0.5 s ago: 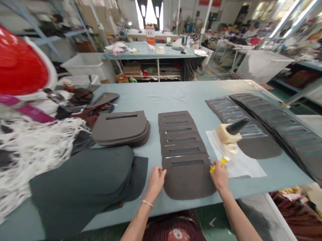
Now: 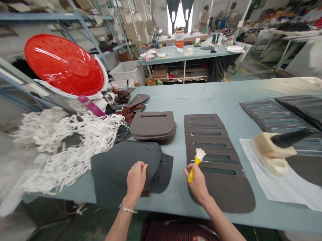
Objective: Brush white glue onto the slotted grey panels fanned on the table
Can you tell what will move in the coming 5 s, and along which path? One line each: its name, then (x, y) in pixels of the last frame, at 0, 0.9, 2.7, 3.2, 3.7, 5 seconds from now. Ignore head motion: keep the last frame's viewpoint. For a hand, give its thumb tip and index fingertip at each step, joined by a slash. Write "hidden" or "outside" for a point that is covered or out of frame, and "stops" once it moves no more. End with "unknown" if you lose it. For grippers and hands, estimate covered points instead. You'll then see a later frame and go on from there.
yellow-handled glue brush: (195, 164) (202, 170) outside (204, 143) (129, 118) (129, 127)
dark green fabric piece: (126, 169) (165, 174) (154, 127) stops
right hand: (187, 170)/(190, 169) (193, 178)/(195, 173) (321, 180)/(311, 177) unknown

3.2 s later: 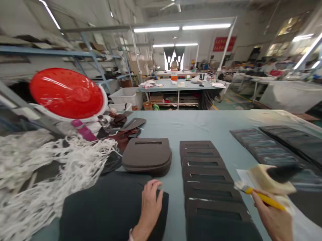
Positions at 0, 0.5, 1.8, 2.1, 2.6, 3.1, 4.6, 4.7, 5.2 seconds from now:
yellow-handled glue brush: (204, 180) (123, 148) (122, 160) (170, 160) (154, 143) (152, 139) (210, 195) (229, 219) outside
slotted grey panel: (147, 153) (147, 153) (147, 153) (147, 153) (147, 153) (147, 153) (170, 221) (180, 240) outside
left hand: (162, 190)/(163, 185) (138, 166)/(140, 159) (120, 151)/(123, 147) (128, 158)/(132, 153) (131, 158)/(134, 153) (131, 159)/(134, 153) (160, 196)/(163, 180) (169, 209)/(173, 194) outside

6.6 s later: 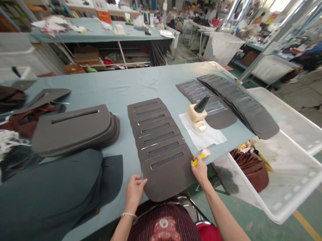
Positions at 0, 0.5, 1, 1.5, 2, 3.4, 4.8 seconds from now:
yellow-handled glue brush: (200, 157) (200, 157) (199, 158) (200, 158) (188, 156) hidden (211, 130)
left hand: (145, 179)/(140, 178) (146, 179)/(141, 179) (146, 180)/(140, 179) (146, 179)/(141, 180) (150, 181)/(147, 173) (158, 186)/(149, 172) (139, 182)/(136, 180)
right hand: (193, 162)/(194, 160) (193, 162)/(194, 160) (193, 162)/(194, 160) (192, 162)/(194, 160) (185, 156)/(185, 151) unknown

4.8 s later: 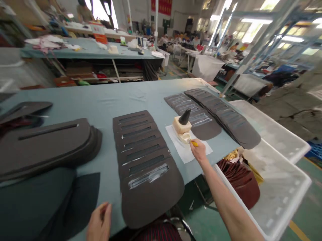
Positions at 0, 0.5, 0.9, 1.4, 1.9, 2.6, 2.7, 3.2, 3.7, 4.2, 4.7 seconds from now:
yellow-handled glue brush: (193, 143) (137, 184) (170, 168) (142, 166) (164, 157) (141, 167) (135, 173) (165, 159) (146, 171) (146, 178) (162, 171)
left hand: (112, 209)/(109, 206) (123, 200)/(122, 193) (122, 200)/(121, 195) (120, 186)/(121, 181) (121, 187)/(121, 182) (116, 188)/(116, 182) (114, 192)/(117, 186) (122, 200)/(125, 190) (123, 200)/(124, 190) (124, 199)/(123, 191) (122, 197)/(122, 190)
right hand: (192, 144)/(191, 143) (137, 185)/(135, 185) (167, 168)/(167, 169) (144, 165)/(144, 165) (161, 158)/(162, 158) (141, 168)/(141, 168) (132, 174)/(132, 174) (162, 161)/(161, 161) (148, 174)/(146, 174) (149, 181)/(147, 181) (162, 170)/(161, 170)

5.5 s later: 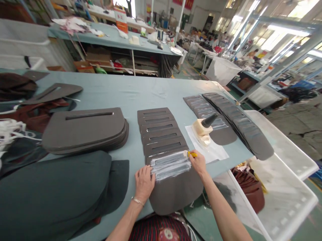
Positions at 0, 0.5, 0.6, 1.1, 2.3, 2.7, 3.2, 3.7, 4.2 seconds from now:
yellow-handled glue brush: (191, 154) (176, 148) (186, 144) (183, 141) (211, 143) (161, 146) (179, 139) (176, 131) (170, 132)
left hand: (153, 173)/(153, 169) (150, 163)/(151, 158) (150, 162)/(151, 158) (150, 158)/(149, 154) (146, 151)/(144, 151) (149, 155)/(149, 150) (148, 151)/(149, 149) (146, 144)/(147, 140) (146, 144)/(146, 140)
right hand: (191, 154)/(190, 154) (177, 148)/(175, 149) (185, 143)/(185, 144) (183, 141)/(182, 141) (212, 143)/(211, 143) (164, 146)/(162, 146) (180, 139)/(178, 139) (175, 131)/(174, 132) (170, 133)/(168, 133)

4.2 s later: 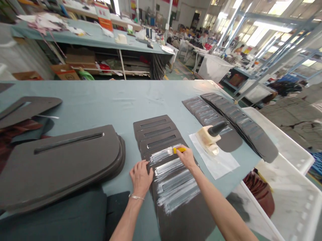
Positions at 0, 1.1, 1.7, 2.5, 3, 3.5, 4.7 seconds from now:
yellow-handled glue brush: (176, 150) (154, 143) (177, 133) (213, 140) (225, 151) (199, 143) (173, 124)
left hand: (149, 169)/(149, 164) (145, 155)/(145, 151) (146, 154)/(145, 151) (146, 154)/(144, 151) (149, 155)/(146, 153) (143, 147)/(141, 144) (141, 141)/(140, 138)
right hand: (177, 152)/(175, 151) (159, 142)/(156, 143) (181, 133)/(178, 133) (214, 140)/(213, 140) (228, 152)/(226, 151) (194, 140)/(193, 140) (174, 123)/(173, 123)

